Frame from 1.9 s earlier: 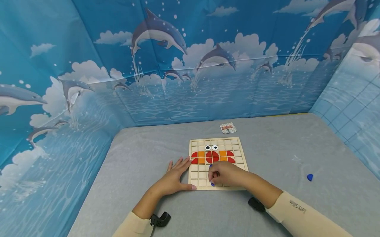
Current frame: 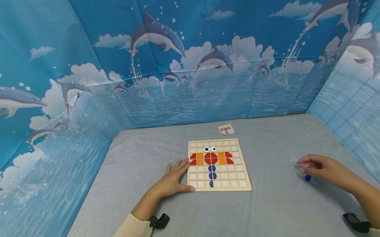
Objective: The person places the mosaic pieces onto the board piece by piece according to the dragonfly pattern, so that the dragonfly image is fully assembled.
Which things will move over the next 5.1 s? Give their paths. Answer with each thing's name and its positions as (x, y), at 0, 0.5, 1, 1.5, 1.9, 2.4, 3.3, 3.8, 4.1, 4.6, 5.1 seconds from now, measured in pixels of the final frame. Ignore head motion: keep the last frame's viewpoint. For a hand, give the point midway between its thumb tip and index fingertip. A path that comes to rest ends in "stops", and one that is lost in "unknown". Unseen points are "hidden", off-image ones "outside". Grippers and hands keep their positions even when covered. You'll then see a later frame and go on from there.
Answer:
blue semicircle mosaic piece: (308, 178) (308, 178) (308, 177) (303, 177) (281, 176) (250, 176) (217, 182) (216, 184) stops
right hand: (303, 166) (312, 172) (312, 176) (304, 177) (283, 177) (254, 177) (223, 180) stops

